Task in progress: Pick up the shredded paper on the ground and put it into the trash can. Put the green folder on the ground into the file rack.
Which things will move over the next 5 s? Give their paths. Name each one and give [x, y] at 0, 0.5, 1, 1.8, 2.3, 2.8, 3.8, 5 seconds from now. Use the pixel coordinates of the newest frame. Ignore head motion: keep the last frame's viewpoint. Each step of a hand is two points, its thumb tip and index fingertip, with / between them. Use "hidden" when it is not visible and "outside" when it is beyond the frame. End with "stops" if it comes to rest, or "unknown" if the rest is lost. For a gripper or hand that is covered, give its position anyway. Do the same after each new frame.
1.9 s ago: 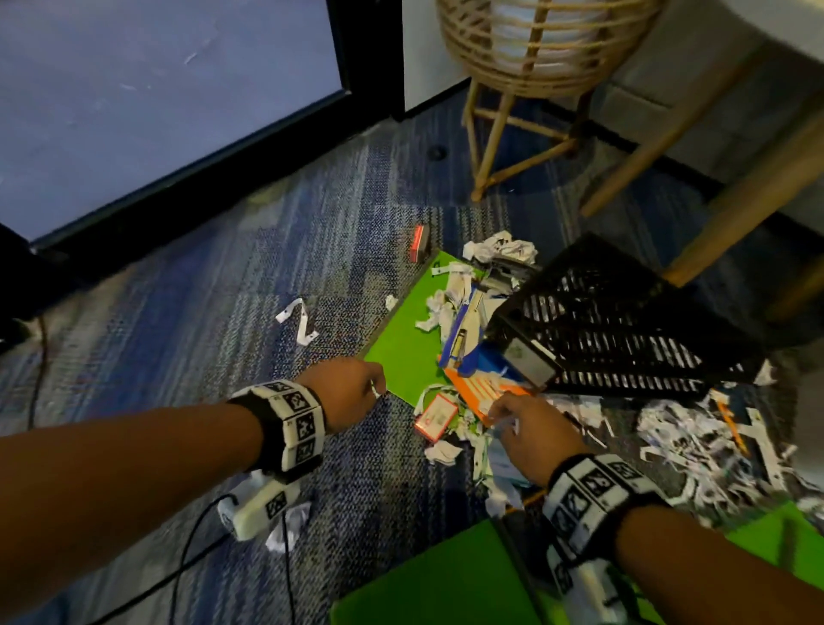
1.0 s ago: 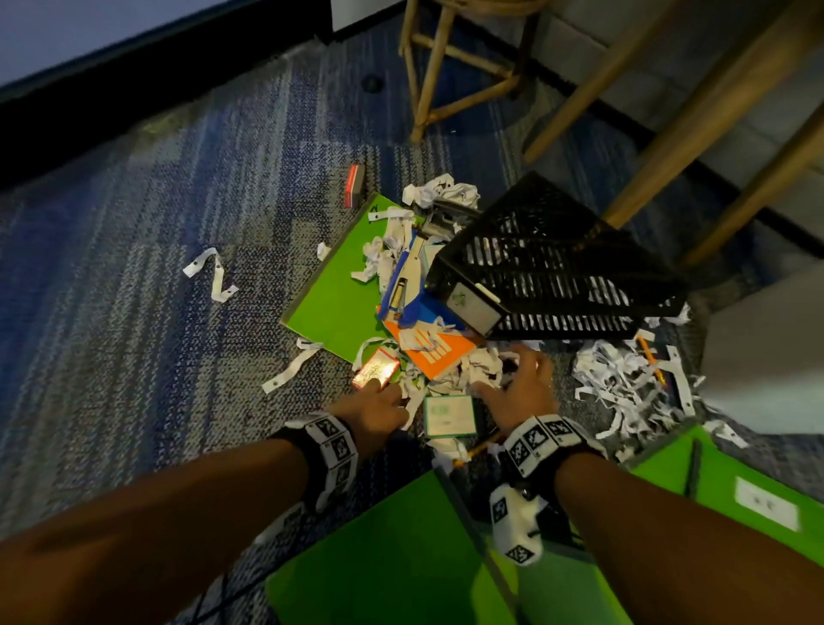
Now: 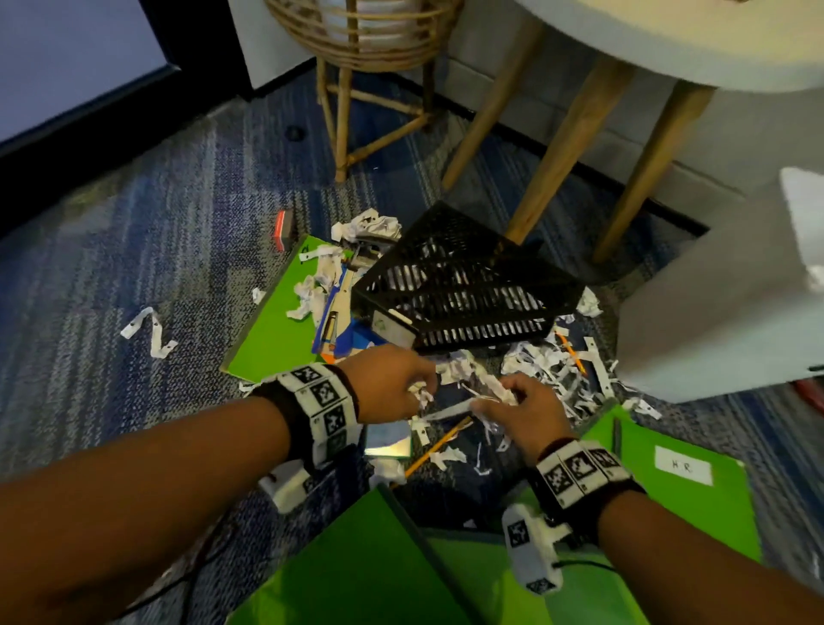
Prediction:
black mesh file rack: [463, 283] [463, 283] [463, 283] [463, 283] [477, 265] [464, 279] [613, 330] [618, 336]
small wad of shredded paper: [421, 392] [665, 267] outside outside hidden hidden hidden hidden
bunch of shredded paper strips: [476, 384] [788, 279] outside outside stops
left hand: [420, 398]/[436, 389] [669, 284]/[668, 260] outside outside [573, 320]/[573, 293] [431, 305]/[449, 268] [483, 367]/[513, 313] [558, 409]/[534, 396]
right hand: [474, 398]/[497, 396] [727, 317]/[748, 325] [814, 266]/outside outside outside [528, 416]/[519, 417] [694, 318]/[755, 304] [724, 272]/[709, 210]

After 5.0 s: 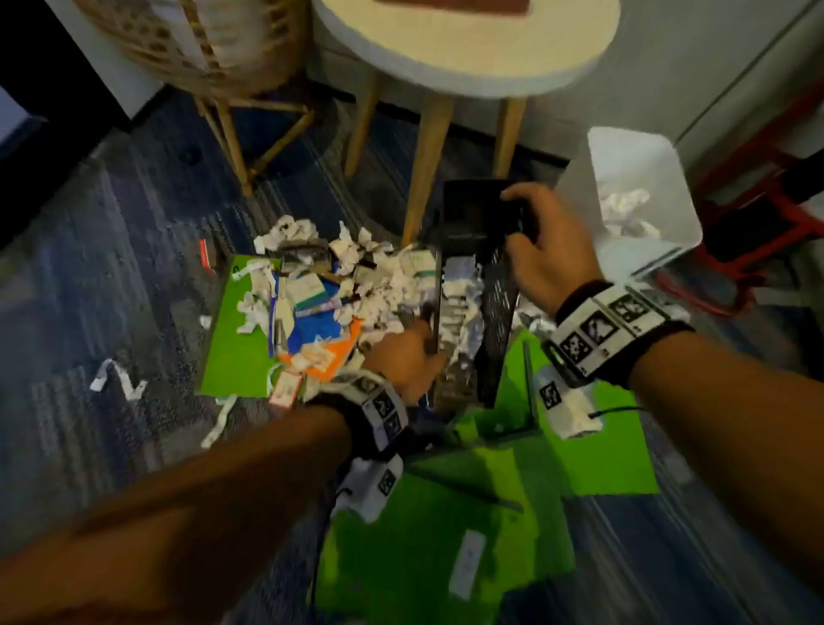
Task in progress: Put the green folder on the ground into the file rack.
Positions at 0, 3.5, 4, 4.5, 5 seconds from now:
black mesh file rack: [474, 290] [623, 429] [553, 407] [524, 382] [478, 361]
crumpled white paper scrap: [461, 316] hidden hidden hidden [526, 400]
left hand: [450, 347]/[437, 342] [524, 417]/[523, 392] [485, 405]/[480, 398] [468, 384]/[462, 376] [435, 358]/[426, 345]

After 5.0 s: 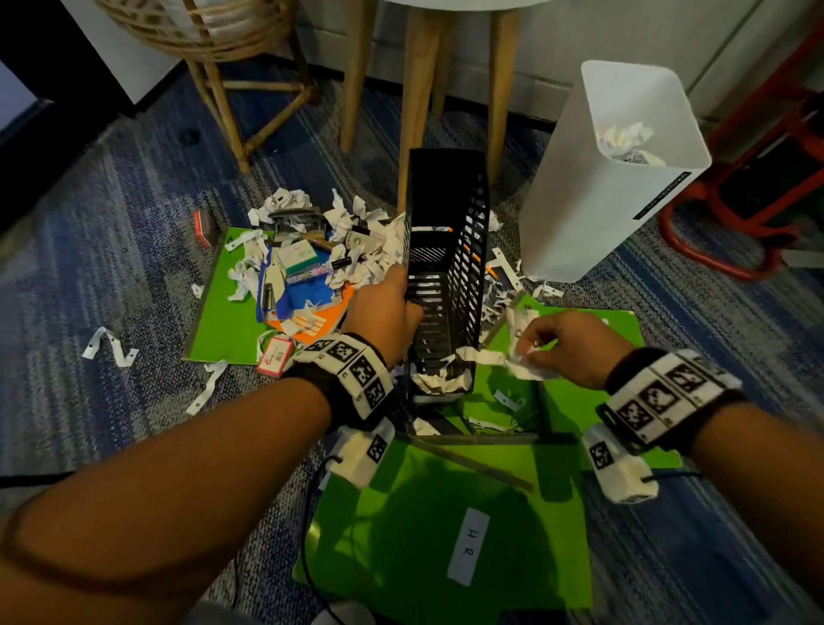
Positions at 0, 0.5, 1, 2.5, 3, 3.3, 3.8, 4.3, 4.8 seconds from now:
black mesh file rack: [445, 264] [499, 197] [476, 206] [460, 222] [444, 203] [466, 164] [562, 4] [342, 147] [329, 274]
crumpled white paper scrap: [518, 345] [477, 373] hidden [470, 370] [515, 395] stops
left hand: [416, 300]/[407, 288] [442, 274]/[430, 266] [436, 289]/[412, 216] [428, 275]/[398, 214] [410, 274]/[387, 216] unknown
right hand: [525, 368]/[521, 358] [491, 280]/[497, 288] [446, 361]/[444, 355] [486, 377]/[478, 351] outside outside [347, 452]/[357, 409] [270, 592]/[232, 554] [474, 441]/[473, 400]

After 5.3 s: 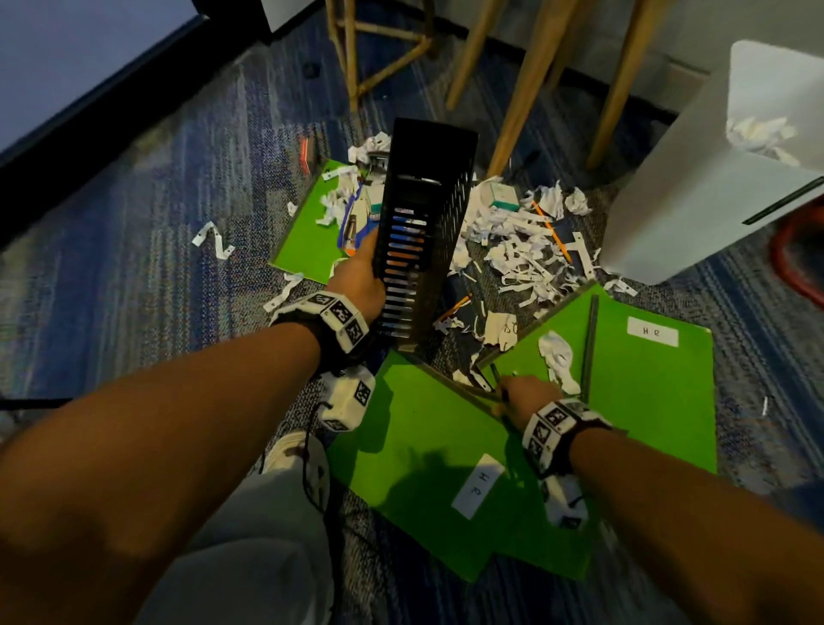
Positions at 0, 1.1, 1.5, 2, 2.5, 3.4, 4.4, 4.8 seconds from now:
black mesh file rack: [422, 229] [411, 226] [423, 223] [430, 215] [408, 216] [421, 221] [409, 175] [398, 140]
stack of green H.R. folders: [444, 464] [435, 459] [444, 446] [573, 347] [555, 338] [543, 283] [676, 123] [549, 153]
left hand: [379, 275]/[381, 228] [397, 277]/[385, 235] [387, 266]/[383, 219] [404, 258]/[400, 216] [401, 262]/[379, 216] [399, 267]/[391, 221] [400, 257]/[381, 212] [402, 261]/[374, 230]
right hand: [497, 412]/[504, 404] [501, 487]/[512, 401] [520, 387]/[517, 358] [581, 244]/[598, 206] [583, 288]/[595, 278] [570, 270]/[577, 259] [785, 119]/outside [616, 107]/[654, 29]

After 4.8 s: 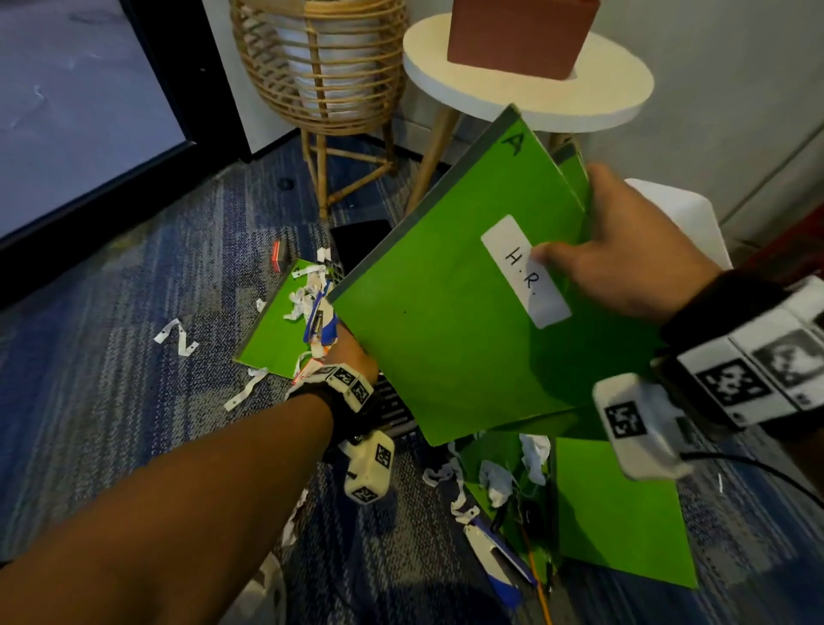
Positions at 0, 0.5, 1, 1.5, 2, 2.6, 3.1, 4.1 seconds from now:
black mesh file rack: [360, 251] [383, 308] [398, 294] [385, 274] [368, 278] [362, 289] [404, 299] [429, 325]
stack of green H.R. folders: [476, 290] [536, 299] [462, 320] [458, 328] [442, 318] [426, 316] [458, 346] [479, 371]
green H.R. folder: [624, 515] [624, 515] [624, 515] [624, 515] [624, 515] [624, 515] [624, 515] [620, 479]
left hand: [365, 357]/[339, 329] [373, 359]/[348, 315] [426, 360]/[392, 316] [413, 356]/[384, 315] [405, 350]/[373, 320] [375, 359]/[354, 321] [435, 361]/[402, 317] [451, 384]/[437, 336]
right hand: [528, 248]/[548, 195] [581, 245]/[593, 190] [481, 290]/[490, 251] [479, 301]/[496, 264] [484, 354]/[475, 298] [476, 363]/[462, 309] [477, 364]/[482, 320] [562, 566]/[582, 530]

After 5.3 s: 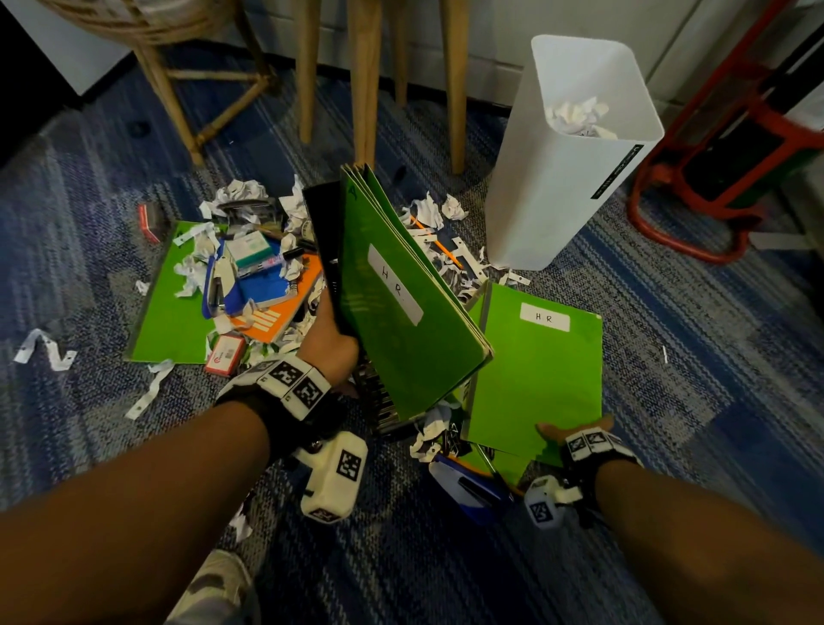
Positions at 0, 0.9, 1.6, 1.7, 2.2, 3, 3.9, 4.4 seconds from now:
black mesh file rack: [330, 258] [296, 227] [300, 224] [305, 228] [282, 221] [356, 225] [306, 222] [296, 222]
stack of green H.R. folders: [402, 296] [385, 272] [367, 334] [377, 324] [443, 266] [478, 250] [401, 247] [396, 252]
green H.R. folder: [538, 374] [581, 58] [413, 176] [380, 225] [379, 265] [412, 282] [386, 280] [379, 275]
left hand: [377, 326]/[351, 279] [359, 294]/[314, 267] [347, 309]/[309, 276] [357, 312]/[316, 273] [361, 289]/[336, 271] [387, 313]/[361, 252] [367, 301]/[332, 263] [353, 304]/[319, 263]
right hand: [532, 431]/[606, 419] [589, 236]/[615, 191] [421, 296]/[428, 333] [406, 317]/[416, 331] [420, 348]/[430, 372] [409, 395]/[438, 408] [502, 417]/[521, 439] [482, 409]/[499, 401]

